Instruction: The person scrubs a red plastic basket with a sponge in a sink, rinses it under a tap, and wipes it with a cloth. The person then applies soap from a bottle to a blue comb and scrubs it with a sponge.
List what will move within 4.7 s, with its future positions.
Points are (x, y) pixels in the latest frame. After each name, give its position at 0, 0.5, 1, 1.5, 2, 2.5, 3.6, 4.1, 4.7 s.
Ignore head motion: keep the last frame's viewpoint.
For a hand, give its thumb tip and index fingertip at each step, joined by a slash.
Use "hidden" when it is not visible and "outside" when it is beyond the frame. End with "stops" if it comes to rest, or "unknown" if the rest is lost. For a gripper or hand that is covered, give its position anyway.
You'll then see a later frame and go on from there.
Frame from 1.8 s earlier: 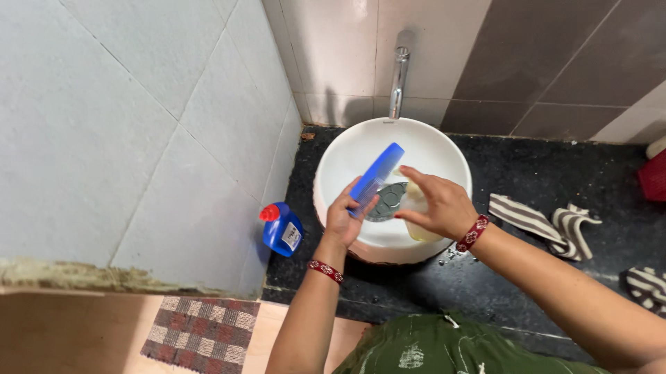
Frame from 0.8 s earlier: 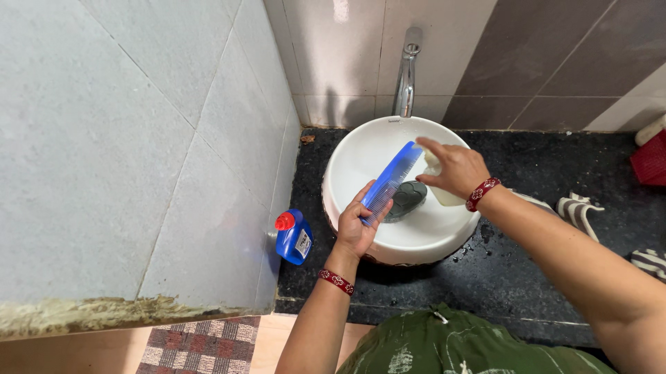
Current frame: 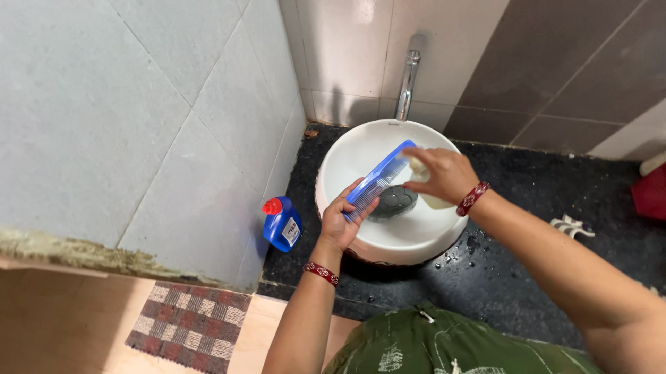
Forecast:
blue plastic comb: (379, 180) (385, 180) (382, 187) (380, 189) (398, 200) (398, 195) (399, 184) (399, 179) (398, 191)
clear soap pump bottle: (432, 187) (432, 198) (402, 210) (458, 204) (459, 216) (465, 199) (464, 191) (475, 181) (467, 205)
left hand: (351, 208)/(364, 180) (362, 196)/(364, 181) (370, 196)/(367, 188) (359, 202)/(358, 194) (379, 211)/(379, 200) (380, 200)/(381, 193) (376, 194)/(375, 186) (372, 193)/(371, 185) (378, 212)/(380, 202)
right hand: (405, 185)/(403, 154) (416, 189)/(425, 149) (391, 224)/(387, 169) (453, 198)/(451, 148) (440, 210)/(441, 171) (448, 203)/(432, 168) (442, 194)/(436, 156) (451, 182)/(448, 142) (460, 197)/(487, 148)

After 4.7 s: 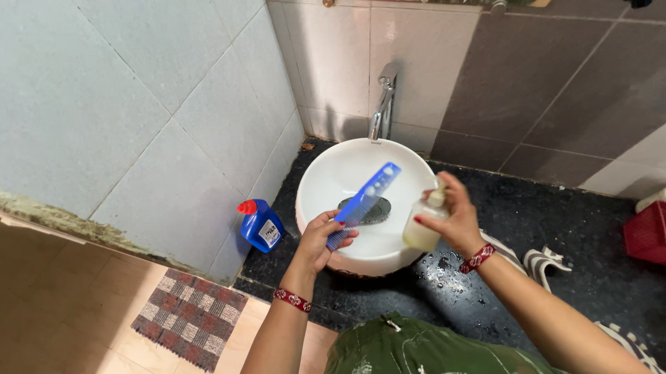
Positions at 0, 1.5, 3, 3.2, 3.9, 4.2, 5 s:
blue plastic comb: (363, 205) (364, 197) (369, 199) (372, 199) (369, 200) (339, 188) (351, 212)
clear soap pump bottle: (426, 222) (426, 206) (410, 208) (423, 194) (485, 213) (484, 207) (484, 207)
dark grey oval scrubber: (368, 211) (368, 211) (368, 211) (368, 211) (368, 211) (368, 211) (361, 198)
left hand: (341, 222)/(346, 214) (358, 226)/(357, 206) (365, 237)/(349, 207) (364, 237)/(349, 207) (361, 234)/(347, 206) (341, 219)/(338, 202) (343, 217)/(347, 220)
right hand: (419, 214)/(447, 169) (416, 217)/(420, 172) (397, 213)/(386, 173) (404, 201)/(397, 162) (479, 201)/(511, 184) (379, 226)/(365, 200) (363, 221)/(359, 187)

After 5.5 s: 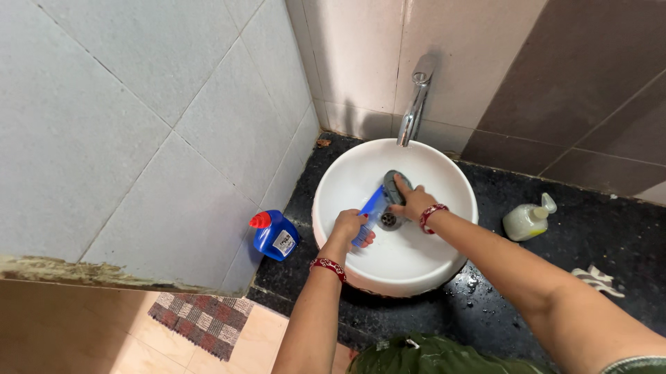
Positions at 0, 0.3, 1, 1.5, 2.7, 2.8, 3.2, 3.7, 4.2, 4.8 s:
blue plastic comb: (371, 213) (369, 213) (367, 197) (369, 198) (376, 219) (379, 223) (377, 214) (377, 219) (375, 211) (370, 207)
dark grey oval scrubber: (396, 191) (393, 194) (366, 232) (407, 189) (389, 200) (387, 214) (401, 191) (387, 214) (387, 216) (393, 226)
left hand: (364, 216)/(370, 217) (357, 211)/(368, 220) (344, 194)/(362, 205) (365, 207)/(363, 206) (375, 223)/(377, 223) (376, 223)/(377, 223) (375, 222)/(376, 220) (374, 221)/(376, 220) (352, 194)/(377, 217) (374, 216)/(381, 217)
right hand: (391, 211)/(397, 176) (388, 214)/(391, 178) (374, 256)/(362, 211) (399, 204)/(416, 173) (391, 222)/(385, 189) (392, 229)/(383, 195) (402, 215)/(395, 180) (396, 234)/(382, 196) (388, 245)/(377, 202) (387, 235)/(392, 199)

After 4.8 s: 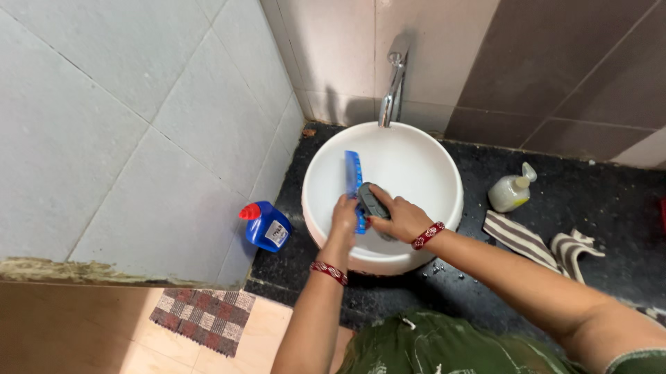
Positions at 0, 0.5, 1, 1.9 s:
blue plastic comb: (355, 191) (363, 211) (361, 209) (357, 202)
dark grey oval scrubber: (375, 207) (387, 179) (381, 194) (388, 173)
left hand: (359, 200)/(366, 200) (358, 223)/(362, 206) (330, 177)/(333, 174) (365, 197)/(358, 186)
right hand: (371, 216)/(375, 182) (386, 190)/(396, 149) (378, 208)/(379, 167) (385, 194)/(391, 155)

